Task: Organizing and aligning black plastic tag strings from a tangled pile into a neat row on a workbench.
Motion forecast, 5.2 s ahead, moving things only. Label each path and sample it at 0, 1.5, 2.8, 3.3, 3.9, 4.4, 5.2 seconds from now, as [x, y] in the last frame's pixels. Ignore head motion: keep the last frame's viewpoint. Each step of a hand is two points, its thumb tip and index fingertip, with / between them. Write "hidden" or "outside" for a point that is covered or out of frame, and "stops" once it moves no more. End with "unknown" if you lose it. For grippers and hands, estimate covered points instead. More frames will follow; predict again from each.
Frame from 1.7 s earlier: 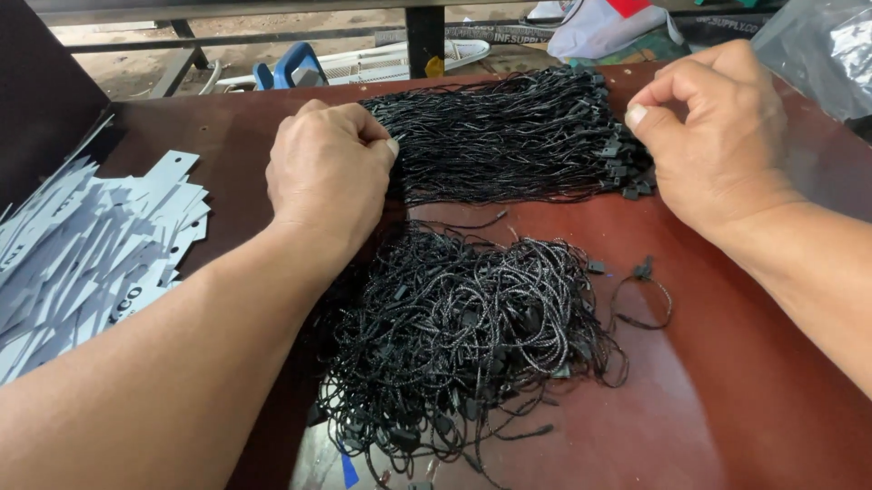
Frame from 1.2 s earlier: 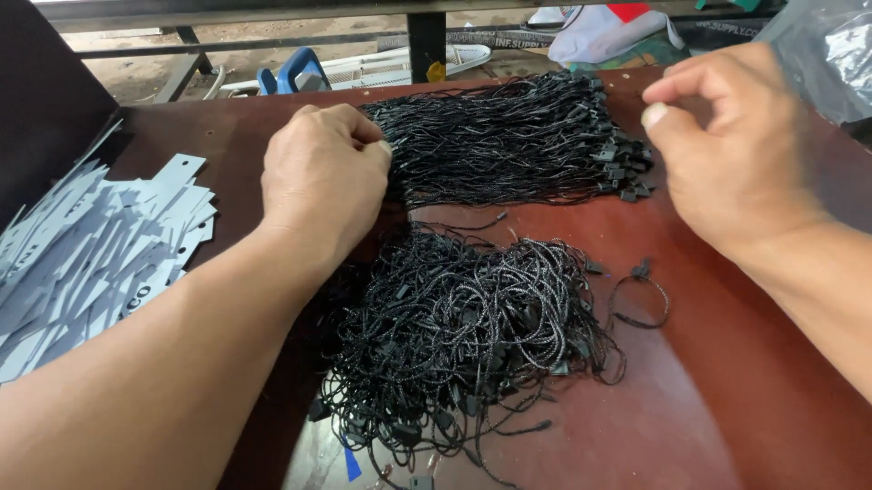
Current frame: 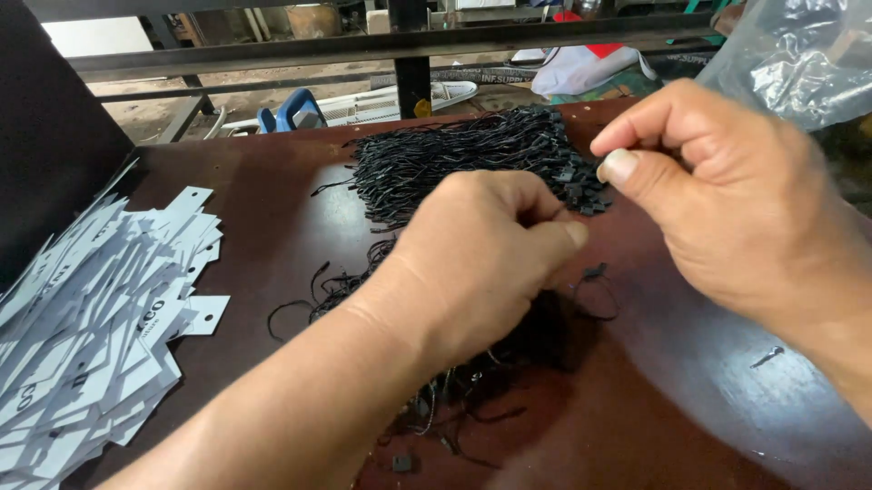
black tag string: [583, 201] [481, 169] hidden hidden hidden hidden hidden
black tag string: hidden hidden [559, 221] [523, 208] [576, 206] [504, 217] [482, 161]
left hand: [577, 234]/[567, 252] [378, 181]/[380, 190] [521, 229]/[490, 174] [451, 195]/[431, 229] [514, 233]/[491, 248] [393, 226]/[387, 249] [378, 173]/[379, 185]
right hand: [614, 167]/[602, 158] [586, 145]/[580, 147] [587, 211]/[587, 186] [614, 218]/[610, 217] [638, 207]/[628, 210] [632, 212]/[621, 216] [588, 134]/[580, 139]

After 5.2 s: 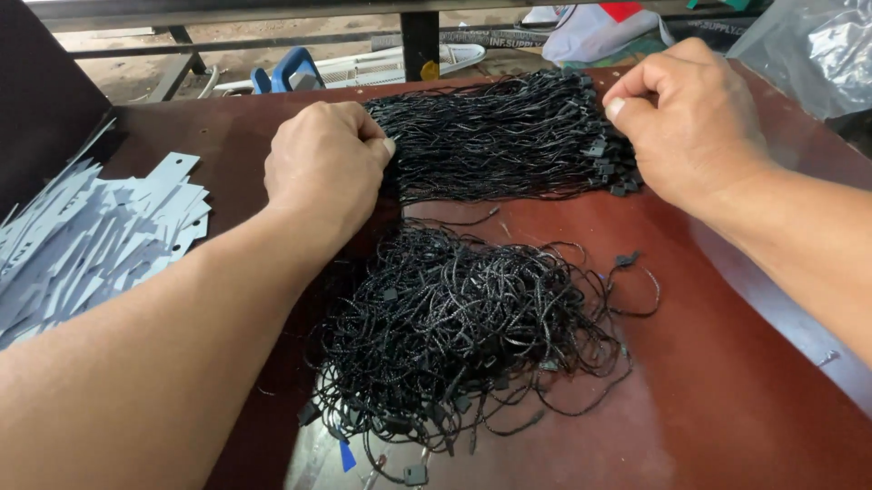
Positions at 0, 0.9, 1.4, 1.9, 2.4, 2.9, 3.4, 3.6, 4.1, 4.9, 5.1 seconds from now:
tangled pile of black tag strings: [450, 331] [494, 319] [474, 318] [465, 313] [494, 303] [478, 333] [461, 323] stops
black tag string: hidden hidden hidden [624, 197] [610, 209] [594, 222] [577, 237] [612, 198] [532, 193] [504, 132] [504, 136]
left hand: [381, 143]/[382, 157] [466, 279]/[456, 278] [489, 144]/[501, 121] [361, 251]/[407, 234] [466, 276]/[462, 268] [488, 274]/[498, 288] [535, 260]/[511, 164] [563, 258]/[559, 291] [381, 176]/[378, 244] [386, 135]/[387, 146] [395, 144]/[398, 156]
right hand: [623, 103]/[612, 108] [598, 273]/[576, 262] [553, 268]/[533, 226] [692, 184]/[685, 199] [601, 280]/[583, 266] [501, 267]/[500, 253] [599, 215]/[612, 215] [658, 143]/[643, 121] [693, 207]/[668, 202] [627, 112]/[620, 118] [617, 114]/[612, 118]

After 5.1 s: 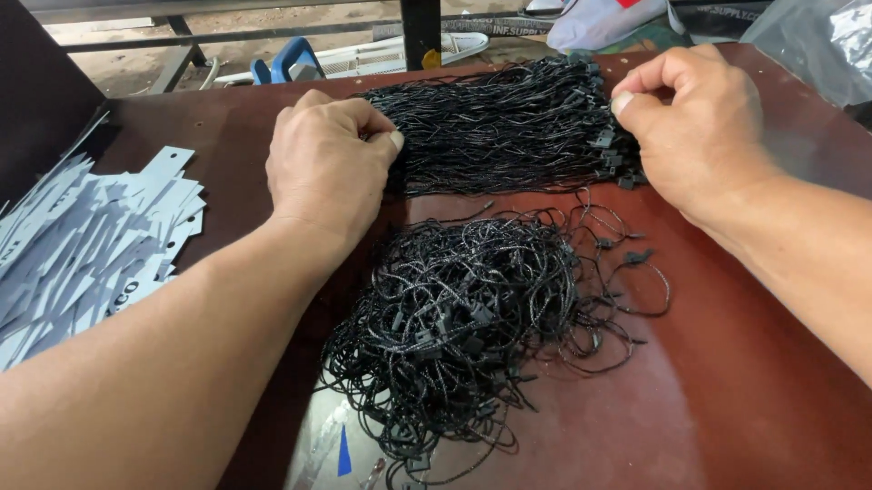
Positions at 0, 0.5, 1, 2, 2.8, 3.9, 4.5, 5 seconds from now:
tangled pile of black tag strings: [459, 320] [459, 320] [492, 327] [457, 340] [457, 340] [448, 328] [467, 369] [472, 389]
black tag string: hidden hidden [642, 244] [525, 165] hidden hidden hidden hidden
left hand: [393, 135]/[397, 147] [449, 149]/[439, 134] [511, 260]/[493, 231] [368, 178]/[370, 209] [386, 115]/[371, 106] [398, 234]/[406, 253] [455, 257]/[459, 254] [557, 260]/[532, 308]
right hand: [626, 101]/[621, 105] [622, 209]/[606, 202] [691, 185]/[696, 196] [679, 150]/[670, 158] [642, 103]/[639, 79] [586, 308]/[598, 307] [501, 303]/[503, 314] [661, 163]/[654, 174]

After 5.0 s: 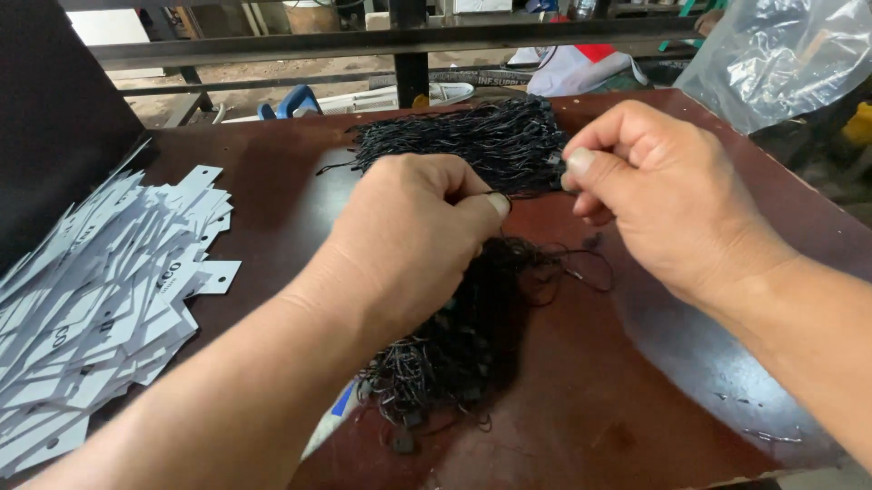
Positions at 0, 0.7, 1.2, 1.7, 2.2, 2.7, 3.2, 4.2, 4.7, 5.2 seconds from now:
tangled pile of black tag strings: [450, 327] [446, 333] [426, 330] [431, 314] [459, 315] [451, 296] [492, 301] [454, 291] stops
black tag string: [537, 192] [598, 154] [584, 156] [579, 177] [563, 195] [545, 216] [551, 207] [575, 218] [601, 139] [524, 164]
left hand: [502, 214]/[485, 244] [565, 197]/[567, 225] [449, 203]/[444, 221] [396, 197]/[407, 219] [474, 213]/[486, 229] [411, 170]/[412, 196] [520, 226]/[504, 246] [376, 238]/[376, 260] [534, 192]/[527, 228] [393, 171]/[378, 230]
right hand: [579, 160]/[574, 167] [625, 102]/[630, 109] [685, 135]/[681, 136] [654, 181]/[647, 187] [602, 214]/[581, 192] [585, 219]/[574, 223] [578, 206]/[563, 211] [631, 176]/[609, 169] [660, 87]/[655, 78] [660, 160]/[652, 161]

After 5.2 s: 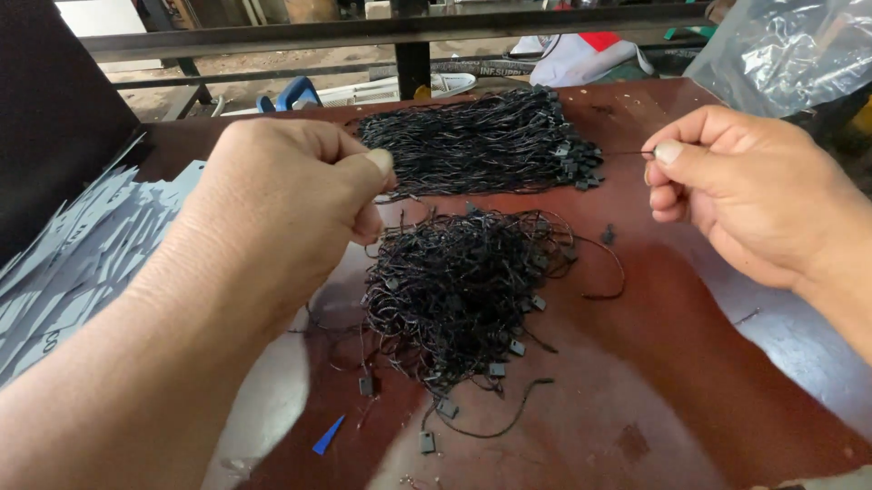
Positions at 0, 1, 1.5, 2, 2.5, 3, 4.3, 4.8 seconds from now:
black tag string: [525, 159] [520, 156] [486, 160] [481, 145] hidden hidden hidden hidden
black tag string: hidden hidden hidden hidden hidden hidden [586, 164] [523, 137]
left hand: [384, 169]/[368, 233] [408, 170]/[409, 196] [363, 164]/[363, 189] [386, 149]/[385, 159] [365, 137]/[360, 136] [361, 146]/[365, 127] [533, 224]/[496, 246] [407, 123]/[414, 156]
right hand: [667, 153]/[658, 153] [637, 151]/[632, 134] [616, 150]/[611, 156] [588, 129]/[578, 128] [631, 184]/[612, 166] [500, 200]/[462, 197] [655, 94]/[656, 89] [644, 141]/[635, 141]

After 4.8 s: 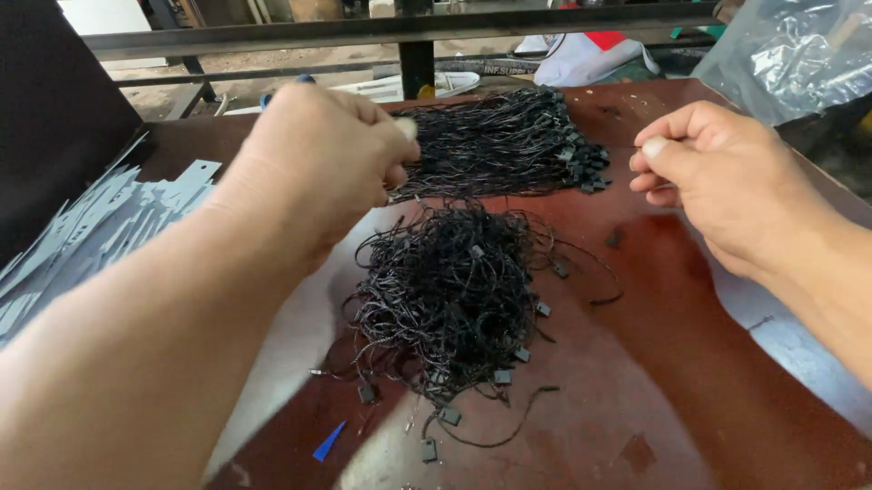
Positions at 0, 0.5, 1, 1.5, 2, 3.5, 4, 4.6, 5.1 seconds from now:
tangled pile of black tag strings: [450, 297] [450, 297] [450, 297] [450, 297] [473, 305] [448, 283] stops
black tag string: [529, 142] [489, 126] hidden hidden hidden hidden hidden hidden hidden
black tag string: hidden hidden hidden [516, 228] [562, 197] [572, 154] [547, 123] [491, 126] hidden
left hand: [412, 128]/[418, 162] [371, 139]/[386, 151] [385, 154]/[382, 144] [472, 204]/[474, 214] [464, 214]/[470, 218] [562, 161]/[515, 127] [446, 118]/[456, 150] [398, 130]/[402, 135] [455, 185]/[452, 164]
right hand: [652, 146]/[643, 146] [589, 120]/[582, 117] [600, 125]/[586, 102] [526, 228]/[521, 226] [620, 180]/[593, 170] [586, 133]/[573, 121] [652, 124]/[651, 129] [581, 117]/[576, 110] [545, 228]/[524, 217]

